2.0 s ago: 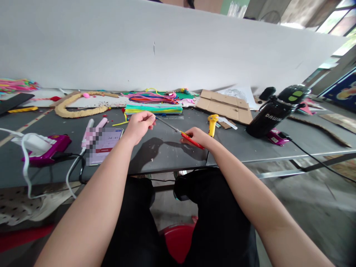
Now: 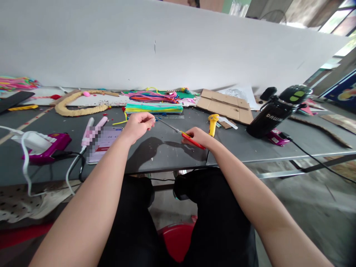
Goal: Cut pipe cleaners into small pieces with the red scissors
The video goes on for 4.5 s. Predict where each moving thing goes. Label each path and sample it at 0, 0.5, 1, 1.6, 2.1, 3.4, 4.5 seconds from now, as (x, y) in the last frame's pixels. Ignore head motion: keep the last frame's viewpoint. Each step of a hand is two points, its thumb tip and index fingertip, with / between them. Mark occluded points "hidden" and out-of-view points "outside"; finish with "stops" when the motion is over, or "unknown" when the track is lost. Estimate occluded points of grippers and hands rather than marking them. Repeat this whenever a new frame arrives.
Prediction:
blue pipe cleaner: (156, 118) (155, 119) (155, 119) (155, 119) (159, 122) (162, 121) (143, 123)
left hand: (155, 122)/(154, 123) (153, 123)/(153, 124) (153, 123)/(153, 124) (153, 123)/(153, 124) (160, 123)/(159, 127) (162, 121)/(161, 126) (138, 129)/(140, 130)
right hand: (183, 142)/(187, 144) (183, 142)/(188, 144) (182, 142)/(188, 144) (182, 139)/(191, 139) (183, 134)/(184, 131) (171, 126)/(172, 130) (167, 122)/(167, 124)

